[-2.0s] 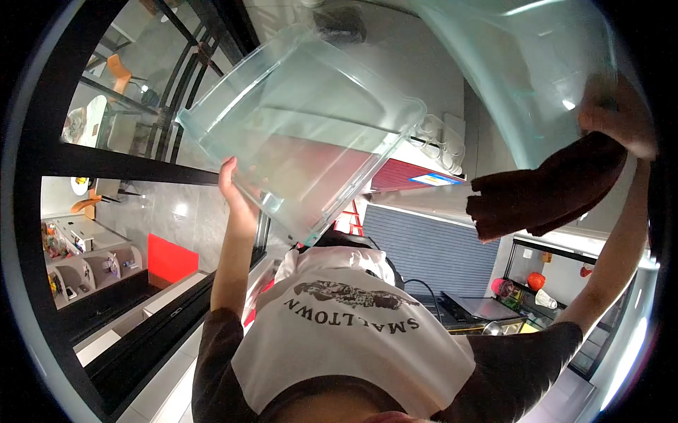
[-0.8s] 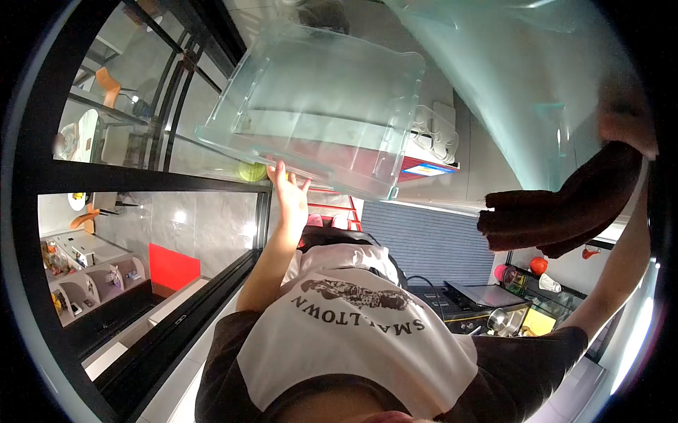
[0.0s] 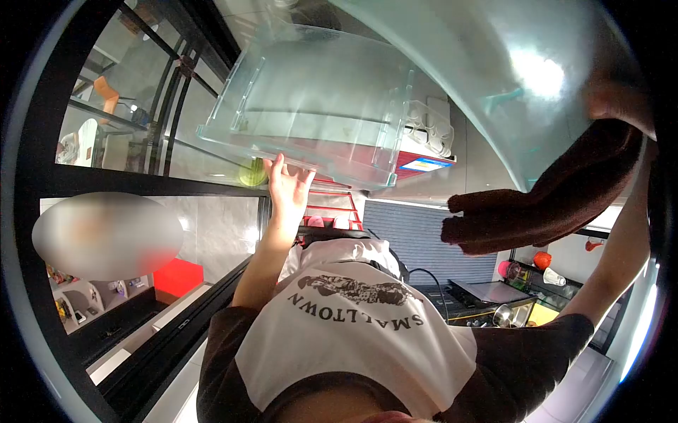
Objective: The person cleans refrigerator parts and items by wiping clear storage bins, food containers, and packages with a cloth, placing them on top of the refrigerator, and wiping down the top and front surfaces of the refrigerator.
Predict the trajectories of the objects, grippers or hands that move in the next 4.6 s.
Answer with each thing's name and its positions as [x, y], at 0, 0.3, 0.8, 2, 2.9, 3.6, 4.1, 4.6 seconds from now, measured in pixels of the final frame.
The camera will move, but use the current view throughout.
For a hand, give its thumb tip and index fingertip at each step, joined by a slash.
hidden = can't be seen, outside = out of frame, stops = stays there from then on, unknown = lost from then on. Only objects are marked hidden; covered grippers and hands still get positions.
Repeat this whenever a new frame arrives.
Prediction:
shallow clear plastic fridge drawer: [312, 108] [317, 132] stops
deep clear plastic fridge drawer: [498, 69] [449, 67] [227, 162] [210, 253] [222, 255] [235, 271] [234, 233] [235, 231]
dark brown cloth: [546, 201] [538, 195] [441, 189] [284, 306] [333, 164] [366, 182] [470, 208] [391, 124]
left hand: [278, 158]/[280, 152] [254, 177]/[259, 168] [192, 172]/[210, 148] [146, 220]/[143, 193] [127, 285]/[146, 241] [133, 303]/[148, 264] [135, 301]/[149, 268] [135, 315]/[138, 267]
right hand: [563, 196]/[567, 196] [555, 204]/[557, 203] [537, 206]/[537, 203] [273, 344]/[261, 333] [359, 197]/[355, 195] [385, 215]/[362, 216] [487, 155]/[458, 155] [419, 135]/[420, 95]

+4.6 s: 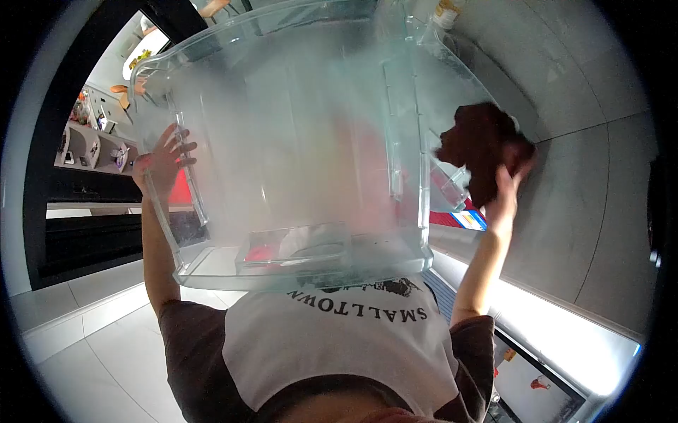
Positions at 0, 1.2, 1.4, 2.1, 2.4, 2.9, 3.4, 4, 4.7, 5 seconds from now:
deep clear plastic fridge drawer: [291, 153] [285, 156] [289, 150] [279, 162] [248, 152] [219, 196] [227, 195] [217, 191] [216, 191] [211, 193]
dark brown cloth: [482, 146] [439, 228] [459, 241] [422, 142] [319, 80] [278, 106] [245, 120] [172, 146] [224, 249] [232, 237]
left hand: [143, 159]/[178, 124] [133, 174]/[168, 130] [133, 173]/[167, 129] [153, 153]/[180, 118] [130, 177]/[145, 133] [136, 243]/[128, 206] [154, 237]/[146, 200] [156, 228]/[146, 184] [157, 231]/[153, 194] [152, 239]/[145, 196]
right hand: [501, 163]/[511, 141] [447, 265]/[434, 224] [494, 273]/[474, 224] [367, 164]/[378, 131] [266, 102]/[275, 95] [238, 116]/[249, 111] [214, 146]/[215, 123] [157, 187]/[155, 178] [238, 280]/[237, 279] [250, 265]/[249, 263]

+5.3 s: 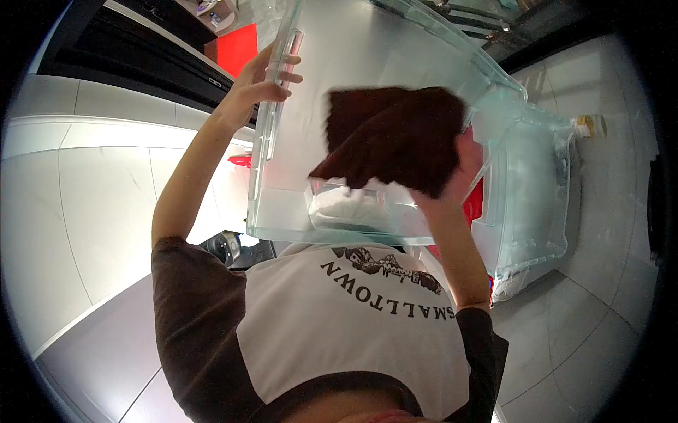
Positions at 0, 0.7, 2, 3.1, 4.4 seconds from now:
dark brown cloth: [392, 137] [362, 95] [382, 176] [404, 170] [400, 172]
left hand: [280, 97]/[293, 42] [285, 93]/[299, 45] [274, 94]/[289, 57] [270, 90]/[282, 59] [273, 90]/[281, 57]
right hand: [466, 137]/[433, 111] [337, 96]/[335, 74] [365, 190]/[366, 185] [374, 150]/[381, 143] [415, 168]/[415, 158]

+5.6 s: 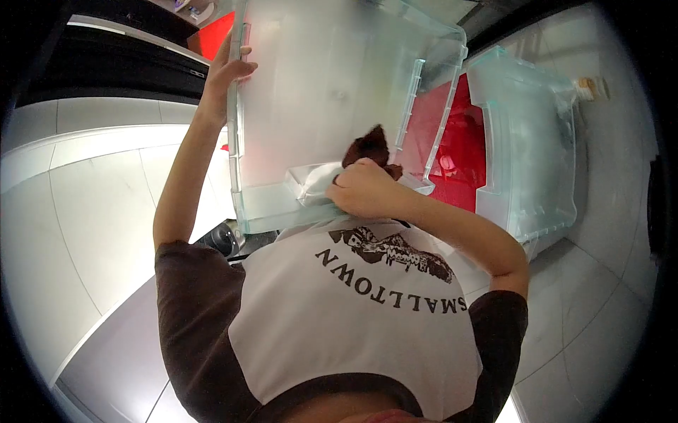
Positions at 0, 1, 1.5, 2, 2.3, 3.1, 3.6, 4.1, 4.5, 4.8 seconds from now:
deep clear plastic fridge drawer: [337, 106] [289, 118] [290, 119] [288, 113] [293, 108] [310, 118] [310, 111] [320, 110] stops
dark brown cloth: [370, 150] [439, 153] [407, 148] [295, 159] [232, 167] [355, 55] [372, 146] [307, 144] [317, 140] [314, 137]
left hand: [244, 64]/[244, 38] [187, 108]/[194, 99] [197, 99]/[202, 101] [206, 83]/[210, 85] [220, 77]/[223, 77] [204, 90]/[212, 63] [192, 105]/[205, 68] [212, 95]/[223, 66] [214, 94]/[223, 66] [215, 90]/[224, 66]
right hand: [339, 197]/[348, 197] [418, 171]/[416, 169] [386, 178]/[387, 163] [291, 208]/[286, 182] [239, 227]/[230, 202] [425, 47]/[389, 26] [413, 137]/[373, 116] [347, 131]/[334, 130] [375, 137]/[373, 134] [367, 130]/[371, 117]

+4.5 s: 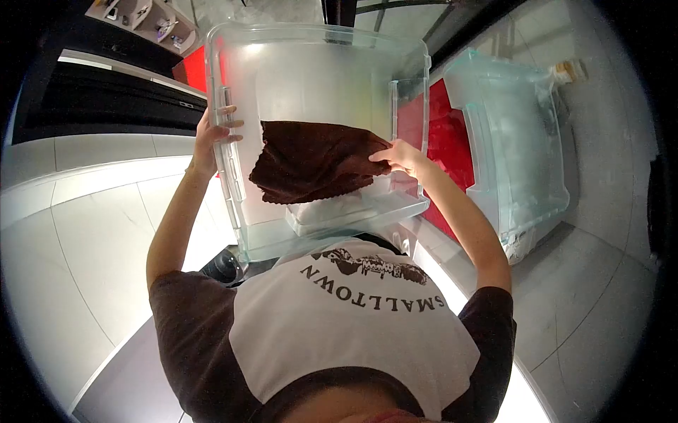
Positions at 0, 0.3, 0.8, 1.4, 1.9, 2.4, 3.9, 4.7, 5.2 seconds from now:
deep clear plastic fridge drawer: [318, 135] [319, 137] [316, 136] [314, 134] [338, 131] [432, 145] [563, 158] [563, 156] [558, 153]
dark brown cloth: [318, 161] [316, 160] [287, 166] [340, 151] [455, 251] [479, 253] [551, 266] [563, 263] [562, 259]
left hand: [223, 129]/[225, 99] [222, 125]/[226, 99] [226, 125]/[227, 98] [217, 126]/[223, 102] [216, 128]/[228, 78] [189, 51]/outside [575, 64]/[563, 68] [564, 60]/[554, 72] [557, 56]/[542, 68]
right hand: [371, 154]/[368, 151] [364, 150]/[366, 137] [296, 158]/[306, 141] [340, 182]/[344, 150] [467, 235]/[463, 213] [495, 240]/[488, 219] [573, 273]/[579, 254] [579, 271]/[583, 255] [580, 259]/[582, 251]

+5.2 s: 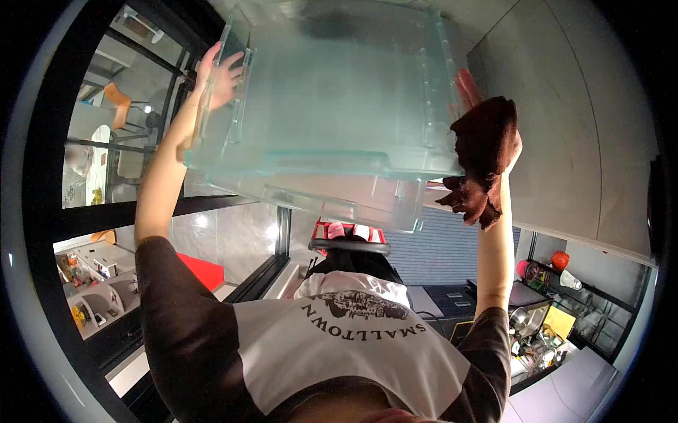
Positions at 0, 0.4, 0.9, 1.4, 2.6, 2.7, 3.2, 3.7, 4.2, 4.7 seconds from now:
shallow clear plastic fridge drawer: [326, 146] [326, 146] [326, 146] [336, 142] [352, 117] [352, 116] [347, 105] [337, 115] [348, 102] [333, 107]
deep clear plastic fridge drawer: [331, 93] [331, 94] [335, 95] [338, 106] [357, 77] [359, 76] [349, 67] [338, 75] [356, 58] [342, 66]
dark brown cloth: [482, 159] [477, 155] [476, 152] [462, 158] [470, 80] [458, 83] [449, 81] [452, 69] [453, 31] [420, 16]
left hand: [218, 44]/[247, 54] [214, 47]/[243, 62] [245, 212]/[289, 189] [258, 192]/[288, 174] [259, 182]/[285, 163] [261, 181]/[284, 162] [258, 180]/[279, 159] [247, 190]/[266, 170] [253, 186]/[277, 165] [250, 191]/[267, 172]
right hand: [504, 118]/[492, 111] [480, 114]/[468, 114] [482, 112]/[469, 110] [480, 124]/[459, 108] [462, 86]/[464, 75] [436, 96]/[437, 79] [438, 108]/[427, 84] [435, 79]/[435, 60] [441, 25]/[451, 19] [400, 13]/[401, 5]

